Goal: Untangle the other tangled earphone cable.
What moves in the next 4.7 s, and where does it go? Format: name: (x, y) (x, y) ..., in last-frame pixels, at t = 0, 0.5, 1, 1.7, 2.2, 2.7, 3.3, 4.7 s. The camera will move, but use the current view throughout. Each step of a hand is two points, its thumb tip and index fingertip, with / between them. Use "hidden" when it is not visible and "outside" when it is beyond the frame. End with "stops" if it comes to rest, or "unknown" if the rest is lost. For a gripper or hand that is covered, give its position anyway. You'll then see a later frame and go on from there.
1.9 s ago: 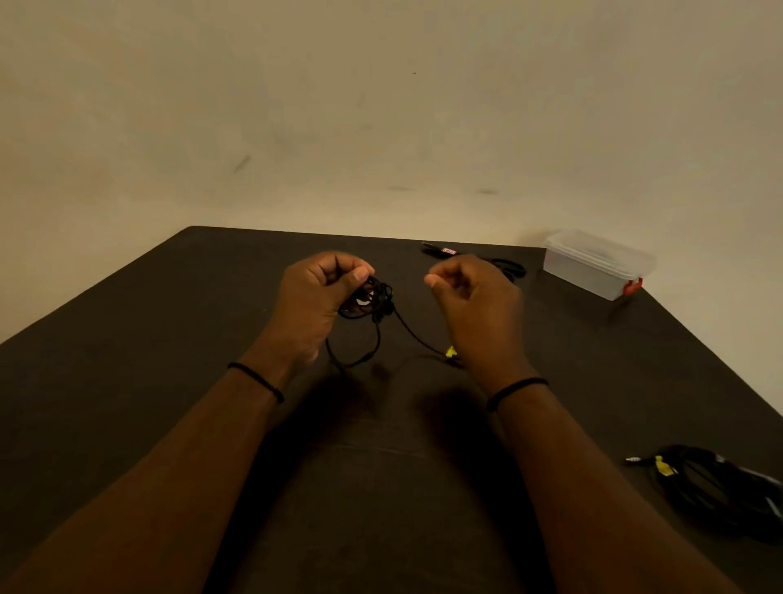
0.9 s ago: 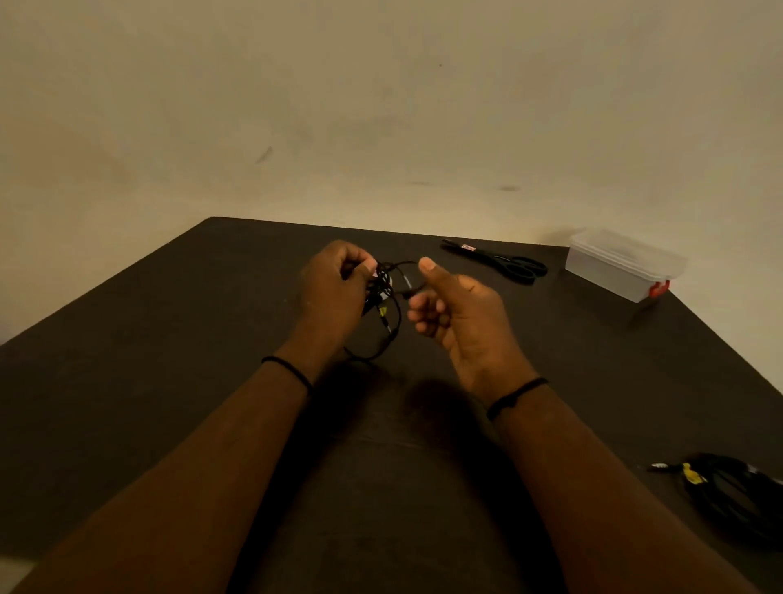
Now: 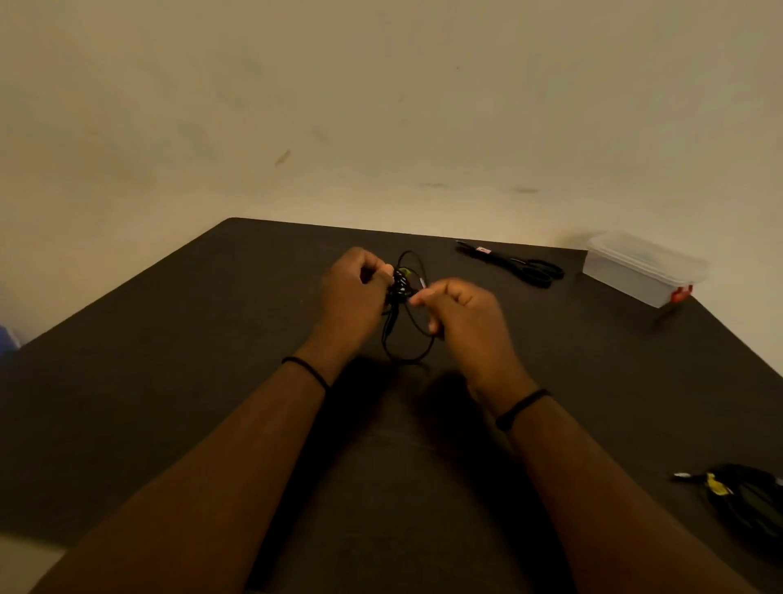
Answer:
tangled black earphones with yellow tag: (399, 294) (396, 295) (406, 319) (415, 337) (401, 293) (419, 294) (408, 317) (441, 303)
left hand: (387, 266)/(389, 273) (378, 265)/(379, 269) (394, 289)/(395, 287) (419, 309)/(418, 309) (388, 272)/(395, 270) (398, 284)/(410, 263) (399, 267)/(401, 233) (341, 259)/(362, 268)
right hand: (426, 291)/(414, 304) (433, 293)/(440, 338) (449, 302)/(432, 307) (512, 283)/(497, 285) (402, 308)/(407, 304) (438, 293)/(440, 295) (426, 309)/(423, 297) (466, 291)/(466, 287)

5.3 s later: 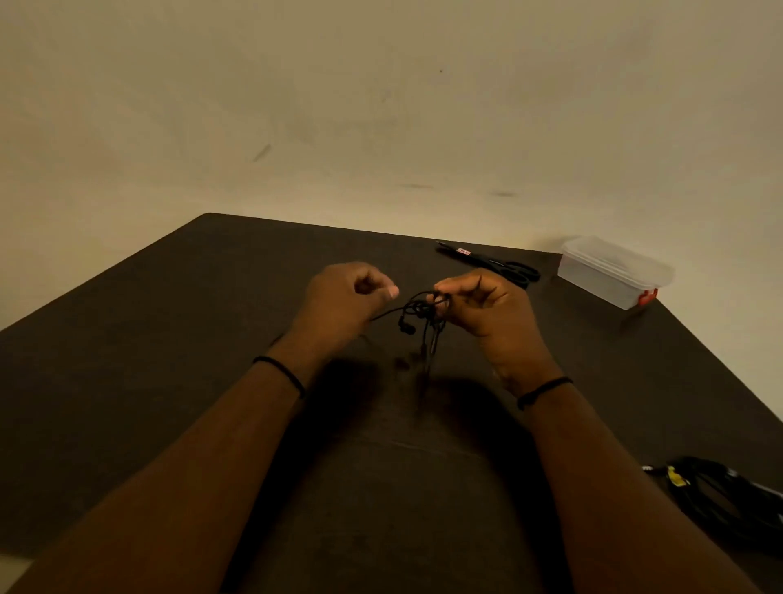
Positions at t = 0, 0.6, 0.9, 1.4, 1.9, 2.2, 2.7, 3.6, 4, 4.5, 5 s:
tangled black earphones with yellow tag: (425, 311) (424, 316) (426, 307) (420, 303) (408, 316) (410, 312) (410, 316) (387, 312) (406, 322) (389, 333) (390, 335)
left hand: (392, 285)/(392, 289) (423, 280)/(415, 281) (423, 294)/(397, 301) (414, 305)/(411, 299) (405, 301)/(411, 298) (400, 291)/(402, 295) (407, 312)/(399, 295) (351, 289)/(369, 283) (404, 309)/(403, 305) (375, 308)/(381, 306) (372, 313)/(389, 306)
right hand: (440, 304)/(441, 291) (437, 302)/(439, 292) (437, 296)/(445, 291) (429, 306)/(439, 299) (415, 308)/(421, 308) (427, 308)/(417, 291) (419, 304)/(420, 312) (435, 287)/(416, 296) (439, 286)/(423, 288) (441, 302)/(448, 319) (421, 282)/(403, 312)

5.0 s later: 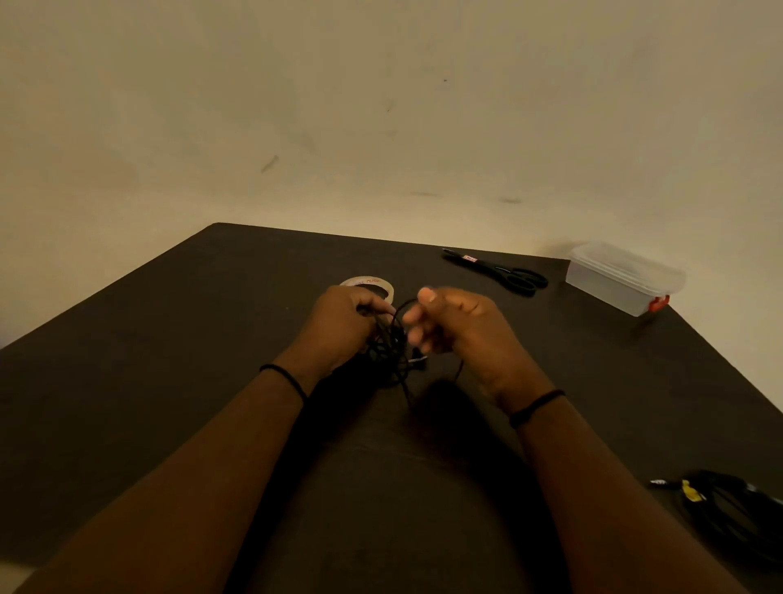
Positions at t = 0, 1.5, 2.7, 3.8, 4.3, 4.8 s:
tangled black earphones with yellow tag: (394, 344) (373, 295) (416, 336) (390, 323) (404, 320) (405, 323)
left hand: (377, 322)/(393, 315) (364, 271)/(371, 276) (380, 304)/(383, 335) (391, 293)/(386, 275) (389, 294)/(397, 267) (399, 307)/(403, 271)
right hand: (425, 291)/(407, 321) (405, 318)/(407, 332) (440, 297)/(434, 291) (420, 305)/(413, 302) (429, 307)/(427, 308) (419, 309)/(428, 272)

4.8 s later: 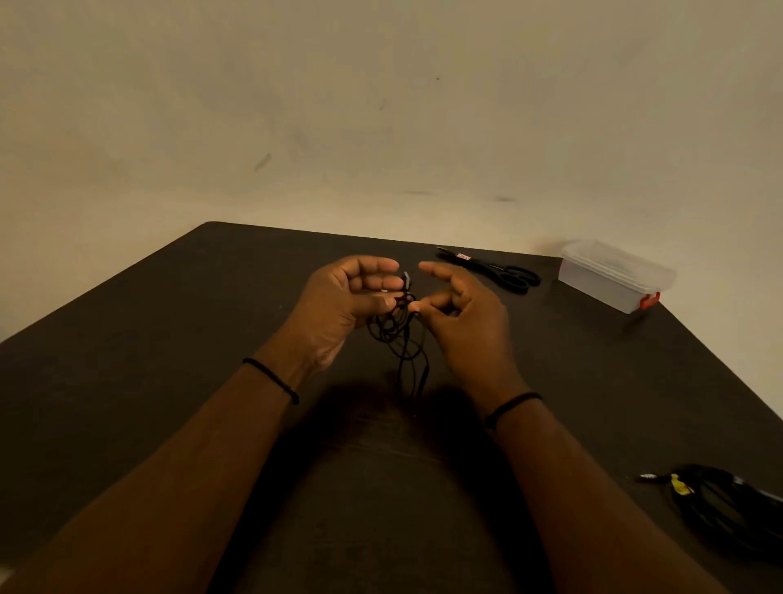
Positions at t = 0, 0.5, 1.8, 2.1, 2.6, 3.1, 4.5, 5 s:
tangled black earphones with yellow tag: (398, 321) (395, 328) (403, 351) (369, 317) (340, 330) (362, 328) (402, 331) (391, 325)
left hand: (392, 305)/(396, 269) (393, 294)/(400, 237) (390, 272)/(412, 264) (345, 283)/(348, 279) (357, 270)/(371, 290) (348, 246)/(392, 265) (389, 292)/(388, 297) (377, 283)/(380, 290)
right hand: (412, 306)/(420, 270) (404, 317)/(402, 311) (418, 304)/(408, 308) (497, 259)/(486, 259) (469, 301)/(471, 290) (372, 320)/(377, 315) (409, 304)/(408, 286) (405, 305)/(409, 304)

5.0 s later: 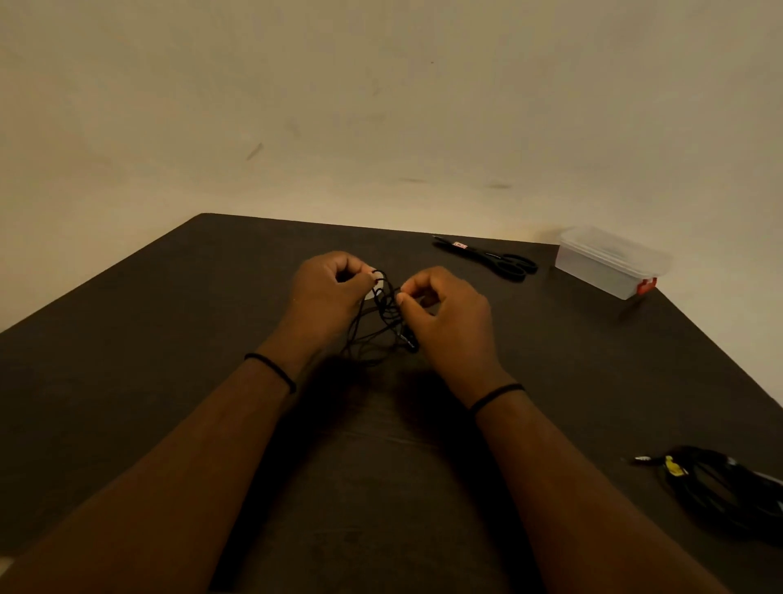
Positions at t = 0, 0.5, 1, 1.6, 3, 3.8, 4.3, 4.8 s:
tangled black earphones with yellow tag: (387, 314) (383, 319) (379, 303) (361, 304) (355, 310) (390, 314) (396, 315) (388, 297)
left hand: (372, 272)/(375, 278) (378, 273)/(380, 277) (343, 270)/(354, 280) (335, 286)/(341, 282) (328, 221)/(350, 213) (386, 263)/(393, 256) (394, 273)/(395, 271) (367, 241)/(363, 276)
right hand: (400, 293)/(404, 292) (391, 291)/(396, 294) (461, 255)/(447, 268) (478, 235)/(443, 228) (360, 299)/(365, 297) (405, 282)/(406, 278) (402, 281)/(419, 259) (420, 271)/(417, 271)

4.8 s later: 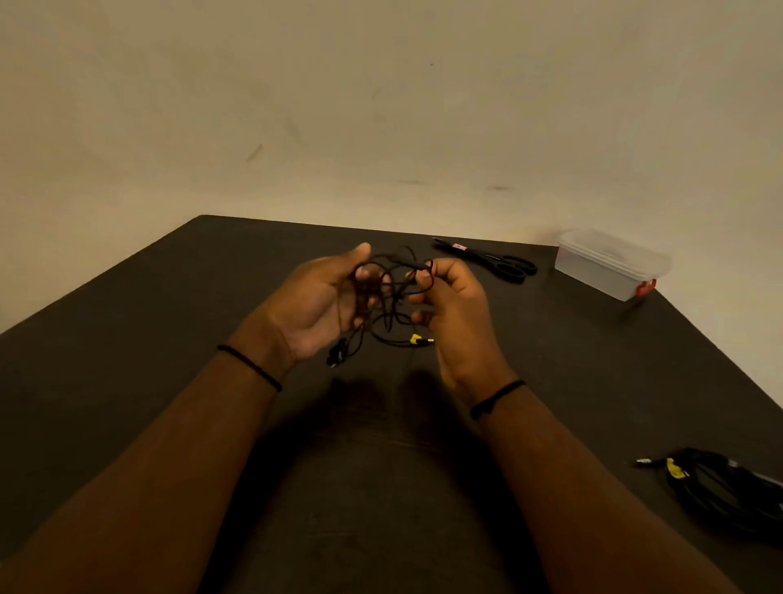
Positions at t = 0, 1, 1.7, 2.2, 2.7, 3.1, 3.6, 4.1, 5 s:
tangled black earphones with yellow tag: (388, 300) (394, 314) (377, 339) (383, 323) (346, 313) (338, 310) (344, 311) (364, 286) (360, 305)
left hand: (367, 244)/(363, 279) (285, 210)/(303, 214) (367, 246)/(394, 221) (337, 262)/(336, 259) (277, 217)/(329, 247) (318, 218)/(351, 236) (339, 286)/(332, 279) (351, 259)/(357, 239) (359, 275)/(350, 249)
right hand: (420, 273)/(417, 274) (434, 279)/(462, 323) (371, 299)/(383, 276) (521, 239)/(524, 231) (445, 295)/(433, 285) (340, 349)/(345, 337) (522, 268)/(506, 278) (374, 297)/(381, 293) (385, 298)/(381, 304)

